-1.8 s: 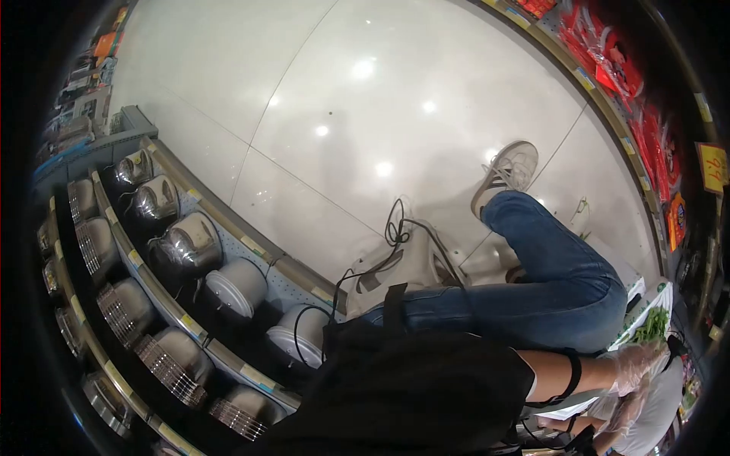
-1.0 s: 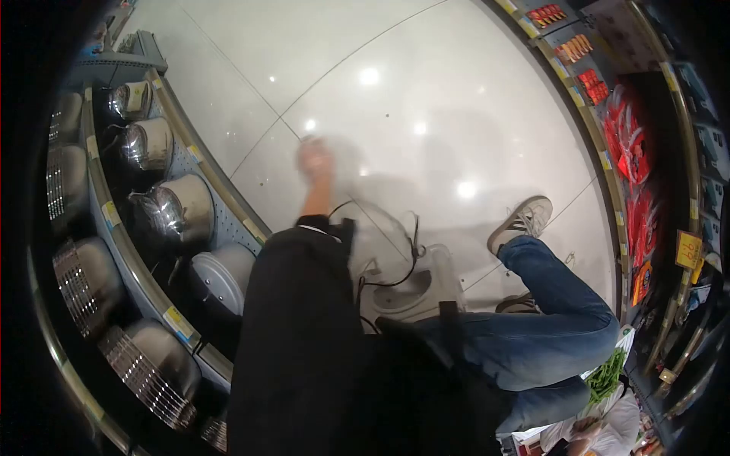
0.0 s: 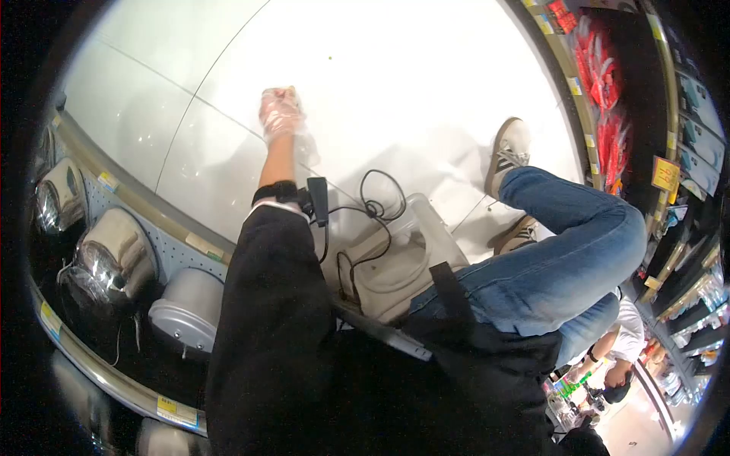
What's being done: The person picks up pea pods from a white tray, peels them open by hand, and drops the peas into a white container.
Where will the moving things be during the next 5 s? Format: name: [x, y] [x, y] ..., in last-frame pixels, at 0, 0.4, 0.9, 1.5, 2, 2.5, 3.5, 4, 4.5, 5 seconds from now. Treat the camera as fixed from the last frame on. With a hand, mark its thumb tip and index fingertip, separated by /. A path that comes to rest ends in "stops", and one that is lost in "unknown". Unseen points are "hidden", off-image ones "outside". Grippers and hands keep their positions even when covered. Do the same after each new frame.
left hand: [287, 92]/[284, 93] [326, 58]/[326, 56] [315, 85]/[310, 82] [621, 93]/[604, 67] [688, 279]/[689, 256] [585, 366]/[586, 361] [533, 372]/[517, 367] [634, 325]/[631, 328] [663, 287]/[659, 291] [669, 319]/[662, 312]
right hand: [586, 410]/[579, 415] [564, 432]/[556, 435] [549, 441]/[540, 440] [581, 294]/[574, 293] [577, 284]/[576, 283] [574, 311]/[577, 304] [485, 362]/[484, 359] [517, 334]/[504, 329] [532, 332]/[515, 332] [602, 350]/[608, 350]

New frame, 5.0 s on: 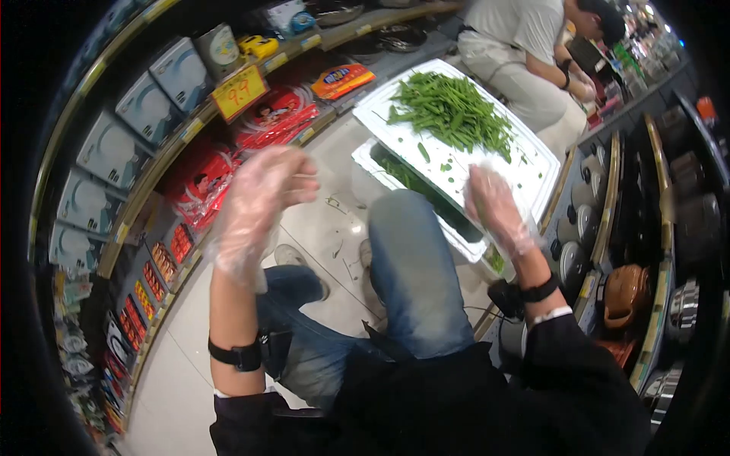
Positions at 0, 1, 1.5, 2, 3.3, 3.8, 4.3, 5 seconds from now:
green pea pod: hidden [279, 145] [287, 134] [286, 132] [279, 125] [282, 124] [280, 131] [280, 141]
left hand: [293, 146]/[302, 157] [279, 147]/[278, 147] [289, 140]/[286, 137] [287, 137]/[281, 134] [274, 139]/[269, 128] [277, 131]/[281, 128] [262, 130]/[275, 149] [266, 146]/[281, 155]
right hand: [467, 191]/[469, 174] [284, 137]/[292, 145] [290, 125]/[300, 137] [287, 120]/[295, 134] [289, 118]/[287, 119] [288, 129]/[285, 120] [279, 135]/[278, 124] [284, 141]/[283, 134]

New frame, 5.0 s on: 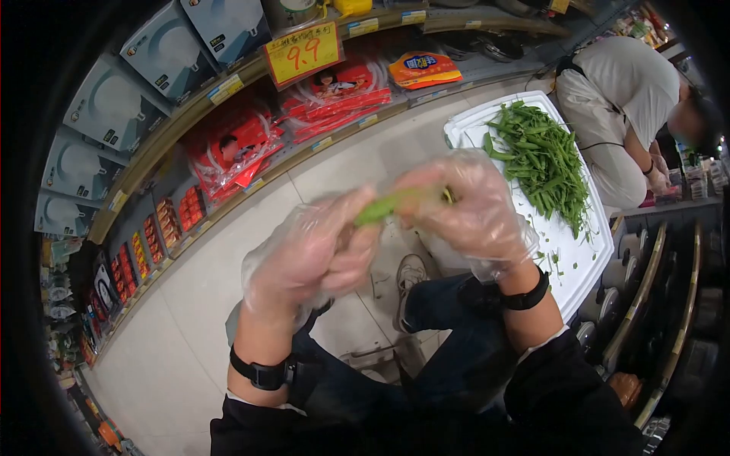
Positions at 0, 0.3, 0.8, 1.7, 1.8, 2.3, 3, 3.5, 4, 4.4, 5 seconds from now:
green pea pod: [386, 205] [380, 186] [401, 180] [386, 186] [388, 184] [392, 172] [388, 157] [353, 150] [460, 203] hidden hidden
left hand: [355, 198]/[384, 234] [377, 199]/[376, 188] [375, 186]/[387, 191] [367, 175]/[377, 191] [368, 177]/[377, 191] [389, 174]/[395, 183] [385, 179]/[382, 172] [334, 149]/[338, 147] [457, 195]/[443, 208] [484, 179]/[464, 206] [453, 144]/[448, 169]
right hand: [395, 212]/[395, 197] [394, 180]/[395, 181] [401, 193]/[395, 182] [399, 189]/[389, 177] [400, 192]/[388, 176] [402, 143]/[390, 138] [403, 126]/[382, 137] [384, 127]/[365, 130] [605, 218]/[601, 258] [569, 355]/[564, 365] [582, 343]/[562, 330]

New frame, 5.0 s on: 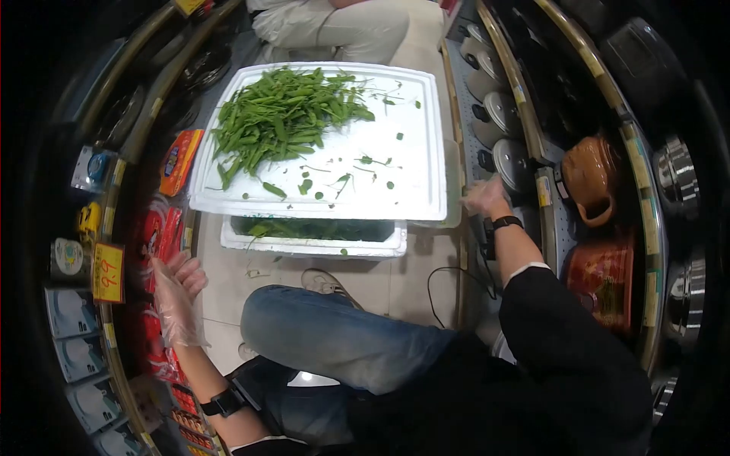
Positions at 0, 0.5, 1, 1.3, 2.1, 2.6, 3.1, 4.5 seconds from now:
left hand: [153, 258]/[185, 253] [147, 287]/[177, 281] [143, 310]/[174, 301] [147, 305]/[177, 295] [207, 272]/[187, 244] [218, 252]/[222, 239] [142, 336]/[153, 329] [169, 368]/[171, 363]
right hand: [499, 172]/[472, 183] [364, 120]/[370, 130] [319, 152]/[316, 146] [324, 146]/[331, 142] [273, 146]/[296, 157] [201, 249]/[203, 234] [289, 285]/[296, 286] [288, 312]/[289, 310]

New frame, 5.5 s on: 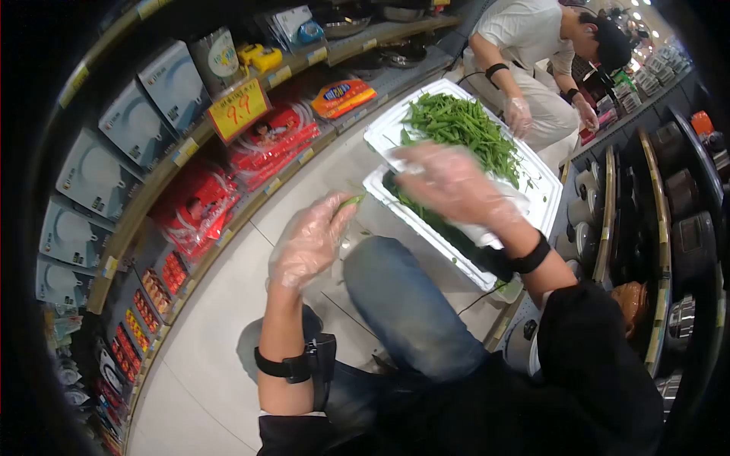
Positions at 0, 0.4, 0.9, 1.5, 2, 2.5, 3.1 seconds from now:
green pea pod: [350, 202] [284, 164] [283, 209] [276, 217] [270, 231] [278, 203] [224, 208]
left hand: [348, 212]/[349, 202] [292, 184]/[291, 174] [279, 204]/[287, 215] [279, 215]/[283, 229] [261, 215]/[276, 241] [289, 205]/[283, 194] [212, 200]/[227, 186]
right hand: [407, 177]/[400, 157] [293, 165]/[298, 163] [283, 193]/[290, 207] [276, 214]/[294, 223] [276, 212]/[290, 230] [284, 186]/[299, 211] [324, 216]/[332, 214]

